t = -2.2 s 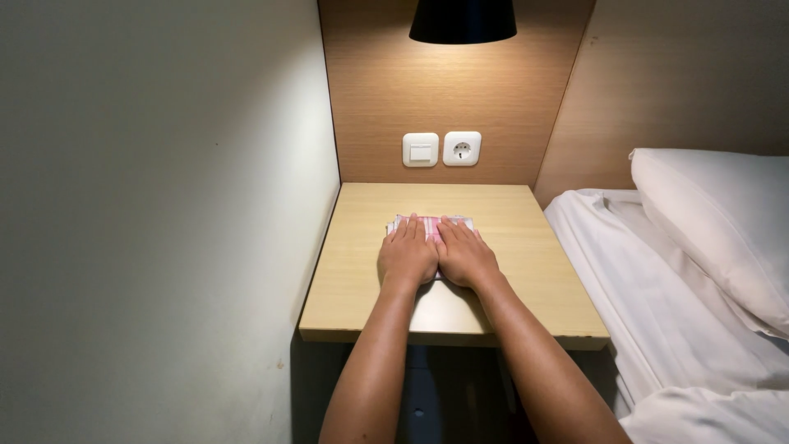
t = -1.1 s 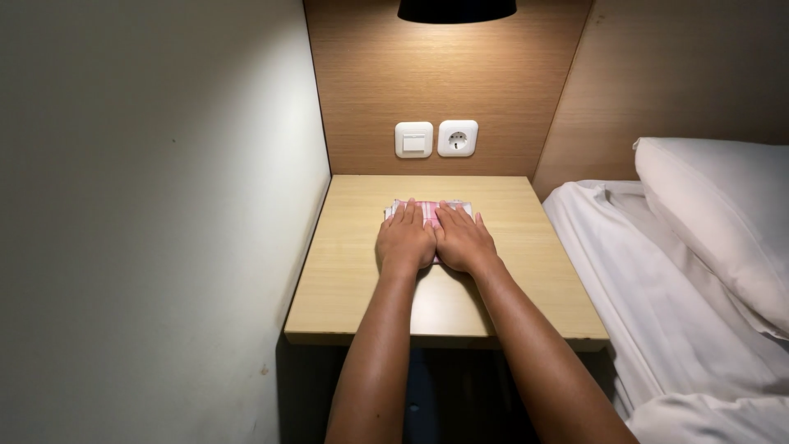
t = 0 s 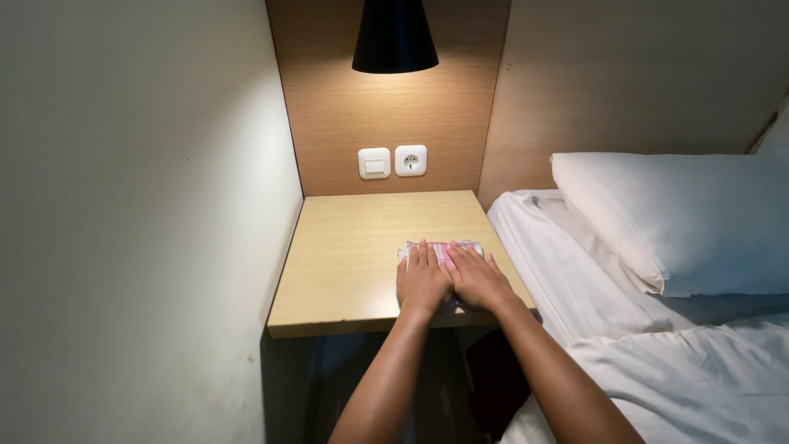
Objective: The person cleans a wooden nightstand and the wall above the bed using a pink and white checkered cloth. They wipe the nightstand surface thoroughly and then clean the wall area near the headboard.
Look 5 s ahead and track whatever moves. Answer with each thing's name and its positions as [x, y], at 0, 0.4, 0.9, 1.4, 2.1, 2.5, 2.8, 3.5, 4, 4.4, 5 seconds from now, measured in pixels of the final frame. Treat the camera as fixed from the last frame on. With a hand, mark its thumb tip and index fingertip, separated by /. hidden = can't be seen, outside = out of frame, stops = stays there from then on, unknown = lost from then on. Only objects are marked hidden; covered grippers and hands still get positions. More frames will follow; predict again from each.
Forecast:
pink and white checkered cloth: [441, 261] [447, 244] [443, 227] [442, 217] [453, 263] [453, 278] [458, 259] [456, 232] [460, 231] [464, 230] [464, 236]
left hand: [442, 265]/[428, 244] [446, 242]/[434, 225] [442, 224]/[432, 209] [442, 214]/[431, 201] [452, 264]/[440, 244] [452, 280]/[439, 256] [455, 259]/[444, 239] [457, 232]/[446, 216] [460, 234]/[451, 217] [464, 233]/[455, 217] [464, 240]/[454, 223]
right hand: [447, 267]/[451, 247] [453, 244]/[455, 226] [448, 225]/[451, 211] [445, 214]/[449, 201] [461, 269]/[462, 247] [457, 281]/[462, 261] [463, 262]/[466, 243] [465, 238]/[464, 219] [466, 241]/[467, 222] [471, 239]/[472, 221] [471, 245]/[471, 228]

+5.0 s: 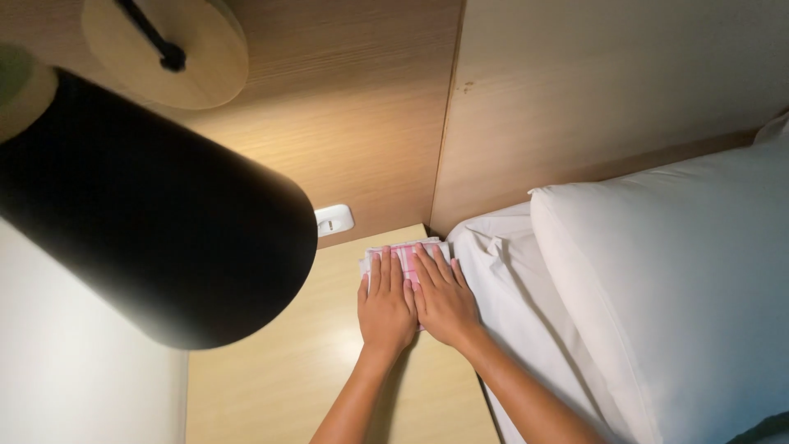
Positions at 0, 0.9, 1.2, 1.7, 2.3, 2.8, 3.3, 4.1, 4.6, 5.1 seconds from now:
pink and white checkered cloth: [408, 273] [389, 423] [385, 440] [386, 441] [384, 438] [387, 440] [383, 440] outside [419, 439] [473, 407]
left hand: [407, 283]/[394, 254] [389, 433]/[371, 400] outside/[365, 416] outside/[366, 414] [385, 443]/[367, 411] outside/[368, 413] outside/[363, 419] outside outside/[400, 419] [473, 417]/[456, 383]
right hand: [416, 286]/[416, 255] [400, 440]/[397, 395] outside/[393, 425] outside/[393, 427] outside/[391, 423] outside/[394, 423] outside/[389, 415] outside/[316, 436] outside/[427, 401] [482, 413]/[483, 371]

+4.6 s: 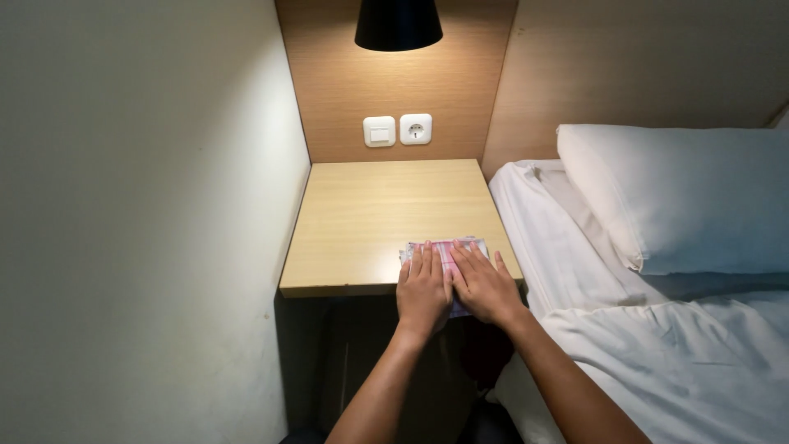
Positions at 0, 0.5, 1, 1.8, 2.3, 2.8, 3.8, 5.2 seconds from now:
pink and white checkered cloth: [445, 269] [489, 262] [403, 265] [329, 271] [333, 250] [402, 254] [480, 264] [405, 273]
left hand: [448, 273]/[434, 249] [488, 262]/[478, 239] [402, 268]/[394, 245] [329, 273]/[319, 254] [332, 250]/[321, 231] [404, 255]/[393, 233] [482, 266]/[470, 242] [395, 289]/[400, 271]
right hand: [454, 274]/[455, 247] [495, 267]/[499, 243] [410, 273]/[413, 247] [337, 278]/[337, 251] [337, 253]/[339, 230] [409, 259]/[411, 235] [489, 271]/[489, 246] [419, 294]/[410, 264]

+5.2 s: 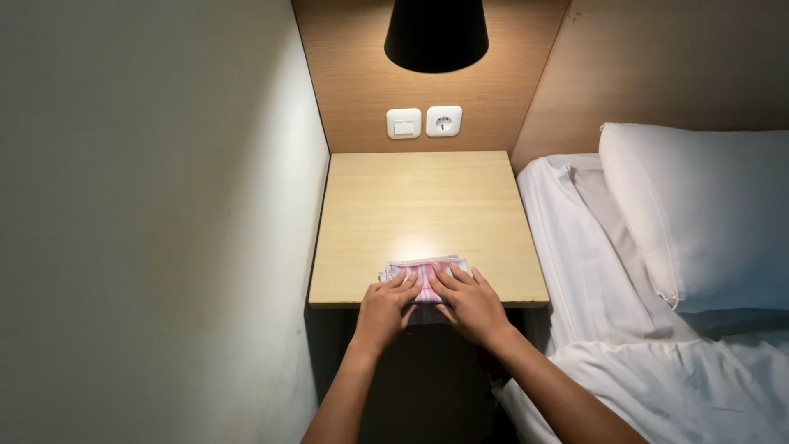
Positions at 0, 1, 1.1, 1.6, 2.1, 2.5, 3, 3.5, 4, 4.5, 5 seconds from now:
pink and white checkered cloth: [425, 286] [527, 178] [557, 138] outside outside outside outside outside outside outside outside
left hand: [414, 303]/[420, 284] [493, 226]/[500, 192] [515, 195]/[523, 152] outside outside outside outside outside outside outside outside
right hand: [439, 309]/[431, 277] [568, 228]/[555, 163] [603, 190]/[593, 115] outside outside outside outside outside outside outside outside

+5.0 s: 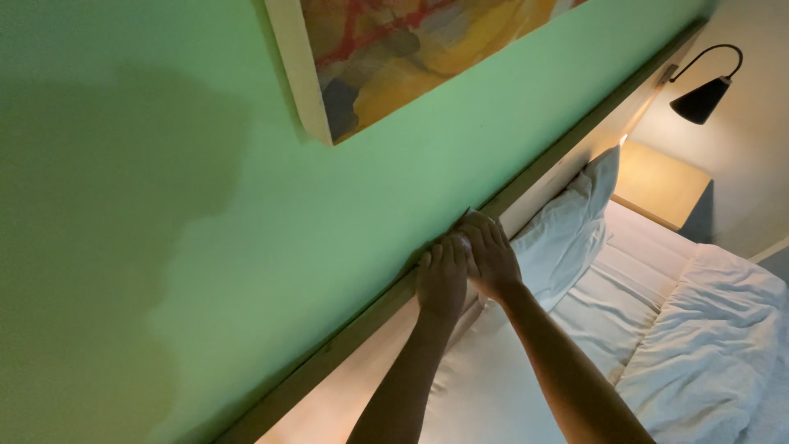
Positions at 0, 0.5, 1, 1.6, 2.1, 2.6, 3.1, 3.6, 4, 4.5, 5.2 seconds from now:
pink and white checkered cloth: [462, 244] [433, 267] [347, 339] outside outside outside outside outside outside hidden hidden
left hand: [460, 259]/[454, 238] [429, 281]/[424, 260] [351, 362]/[342, 335] outside outside outside outside outside outside unknown
right hand: [462, 246]/[461, 226] [434, 276]/[430, 252] [355, 352]/[353, 321] outside outside outside outside outside outside unknown

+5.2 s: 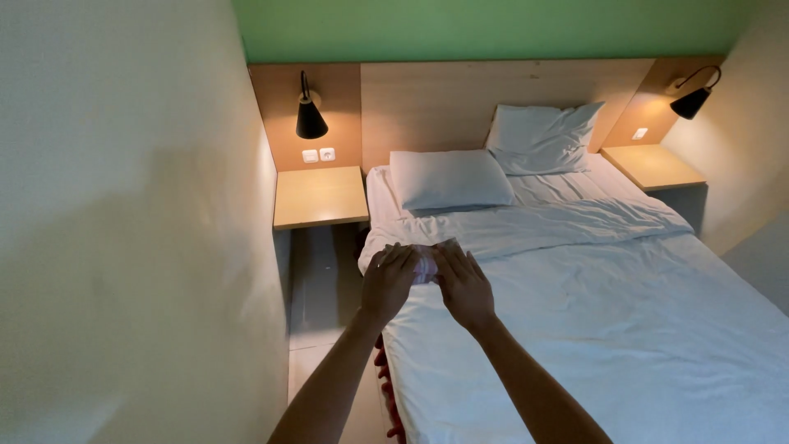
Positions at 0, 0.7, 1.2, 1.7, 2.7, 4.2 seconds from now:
pink and white checkered cloth: [422, 261] [484, 424] outside outside outside outside
left hand: [410, 269]/[415, 252] [467, 436]/[472, 408] outside outside outside outside
right hand: [436, 277]/[436, 251] outside/[504, 409] outside outside outside outside

